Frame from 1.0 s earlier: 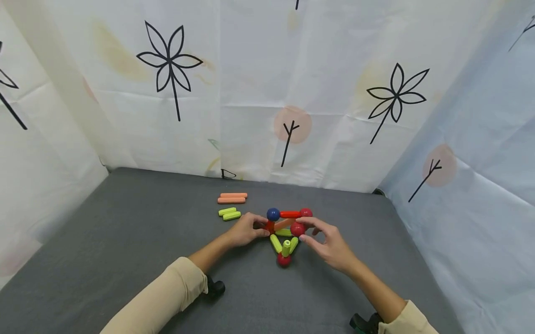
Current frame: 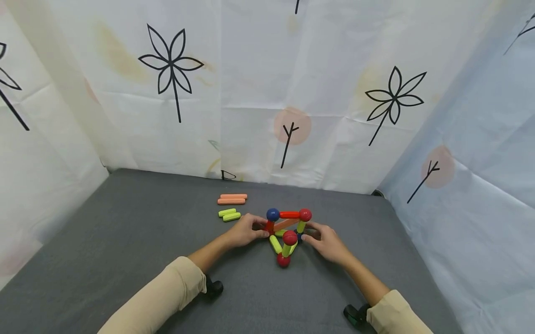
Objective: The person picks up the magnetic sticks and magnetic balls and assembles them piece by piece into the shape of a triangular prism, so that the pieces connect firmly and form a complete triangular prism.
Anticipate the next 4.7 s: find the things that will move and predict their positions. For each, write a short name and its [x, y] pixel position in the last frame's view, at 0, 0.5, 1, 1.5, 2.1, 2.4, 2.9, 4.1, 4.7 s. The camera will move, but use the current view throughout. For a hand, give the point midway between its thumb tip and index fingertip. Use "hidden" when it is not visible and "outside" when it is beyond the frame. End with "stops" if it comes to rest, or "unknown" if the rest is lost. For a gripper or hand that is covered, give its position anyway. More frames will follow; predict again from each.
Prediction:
long peach magnetic stick: [232, 201] [232, 201] [232, 200] [229, 193] [260, 228] [272, 239] [277, 236] stops
short lime magnetic stick: [232, 216] [232, 216] [232, 216] [232, 216] [232, 216] [232, 216] [232, 216] [240, 220] [279, 227]
left hand: [269, 232] [249, 211] [223, 200] [226, 197] [259, 232] [271, 243] [275, 241] [236, 219] [276, 229]

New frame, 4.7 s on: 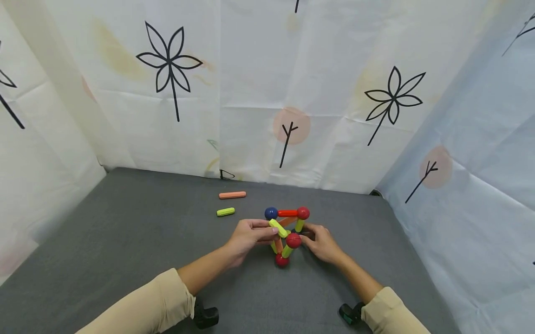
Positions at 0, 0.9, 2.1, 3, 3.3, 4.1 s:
red magnetic ball: [293, 240] [293, 240] [262, 215] stops
long peach magnetic stick: [278, 242] hidden [274, 220] stops
long peach magnetic stick: [232, 195] [232, 195] [232, 195] [233, 194] [233, 194] [251, 232]
short lime magnetic stick: [278, 227] [277, 226] [275, 208] stops
left hand: [276, 229] [272, 225] [260, 230] [221, 192] [219, 190] [235, 218]
right hand: [295, 233] [296, 234] [290, 247] [289, 253] stops

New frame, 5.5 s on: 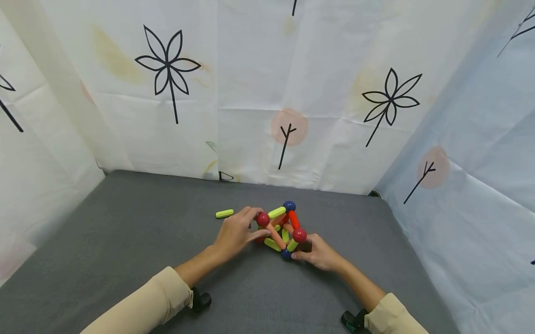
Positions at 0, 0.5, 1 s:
short lime magnetic stick: [224, 213] [224, 213] [244, 201]
left hand: [265, 225] [227, 209] [241, 201]

